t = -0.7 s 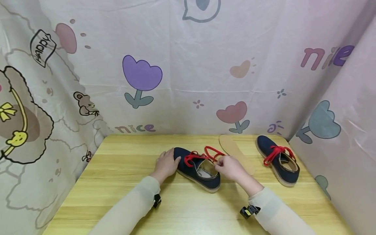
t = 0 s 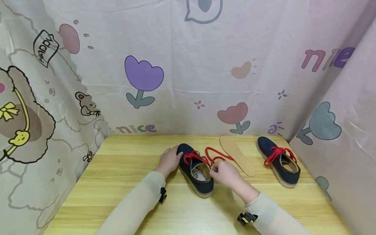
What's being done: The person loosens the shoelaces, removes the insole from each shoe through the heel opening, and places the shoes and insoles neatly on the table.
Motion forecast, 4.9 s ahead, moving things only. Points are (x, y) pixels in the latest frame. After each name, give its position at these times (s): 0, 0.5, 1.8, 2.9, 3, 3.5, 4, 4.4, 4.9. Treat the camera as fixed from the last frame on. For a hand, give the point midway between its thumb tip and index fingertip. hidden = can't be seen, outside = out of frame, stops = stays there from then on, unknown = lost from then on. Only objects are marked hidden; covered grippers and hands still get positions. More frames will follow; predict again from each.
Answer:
navy shoe with red laces: (196, 170) (195, 169) (193, 168) (193, 165) (193, 165) (192, 165) (183, 164) (171, 164) (158, 164)
left hand: (176, 150) (178, 157) (178, 151) (198, 157) (199, 157) (196, 159) (185, 158) (173, 157) (158, 156)
right hand: (210, 174) (207, 172) (203, 171) (213, 162) (214, 161) (218, 158) (225, 156) (231, 154) (237, 154)

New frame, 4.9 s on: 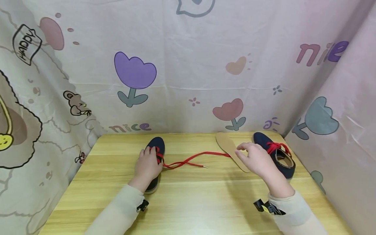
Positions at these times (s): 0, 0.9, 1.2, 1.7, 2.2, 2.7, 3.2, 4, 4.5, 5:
navy shoe with red laces: (153, 164) (133, 163) (129, 164) (121, 164) (113, 164) (107, 163) (102, 163) (100, 162) stops
left hand: (153, 155) (133, 156) (127, 157) (119, 157) (112, 156) (105, 155) (99, 155) (103, 153) (109, 153) (120, 154)
right hand: (233, 152) (241, 149) (244, 146) (250, 141) (257, 138) (268, 137) (271, 136) (277, 138) (279, 142) (278, 144)

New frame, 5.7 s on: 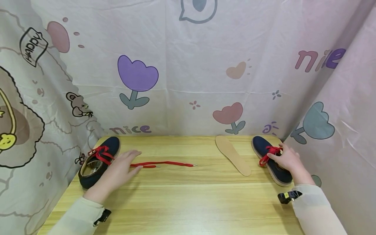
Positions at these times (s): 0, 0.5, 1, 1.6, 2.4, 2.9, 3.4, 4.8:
navy shoe with red laces: (273, 161) (273, 161) (272, 161) (273, 161) (272, 162) (270, 162) (263, 161) (237, 166)
left hand: (136, 161) (144, 165) (151, 166) (160, 166) (171, 168) (177, 166) (183, 164) (203, 158)
right hand: (273, 150) (272, 151) (271, 155) (270, 158) (273, 159) (270, 157) (262, 158) (234, 163)

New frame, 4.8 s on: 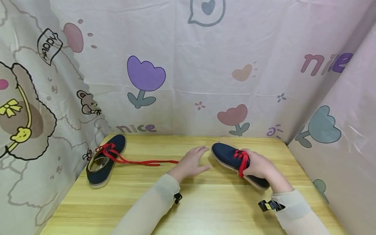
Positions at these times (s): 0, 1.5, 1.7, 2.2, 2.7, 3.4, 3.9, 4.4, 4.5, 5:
navy shoe with red laces: (240, 166) (224, 173) (223, 173) (216, 176) (210, 177) (203, 178) stops
left hand: (207, 158) (208, 169) (206, 171) (199, 174) (193, 176) (187, 178) (186, 179) stops
right hand: (238, 164) (220, 173) (218, 174) (212, 176) (206, 176) (199, 178) (199, 178) (211, 177) stops

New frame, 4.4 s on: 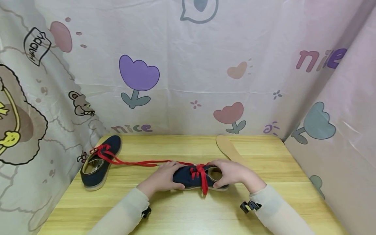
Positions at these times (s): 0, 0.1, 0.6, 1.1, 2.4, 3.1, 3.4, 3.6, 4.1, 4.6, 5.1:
right hand: (208, 177) (207, 177) (206, 176) (206, 173) (192, 167) (199, 140) (198, 152) (196, 160) (197, 167) (196, 147) (202, 129)

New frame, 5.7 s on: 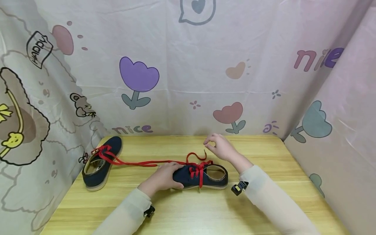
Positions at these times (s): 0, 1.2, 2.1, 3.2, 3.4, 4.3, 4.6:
right hand: (201, 146) (196, 173) (206, 127) (195, 166) (196, 167) (204, 121) (208, 107)

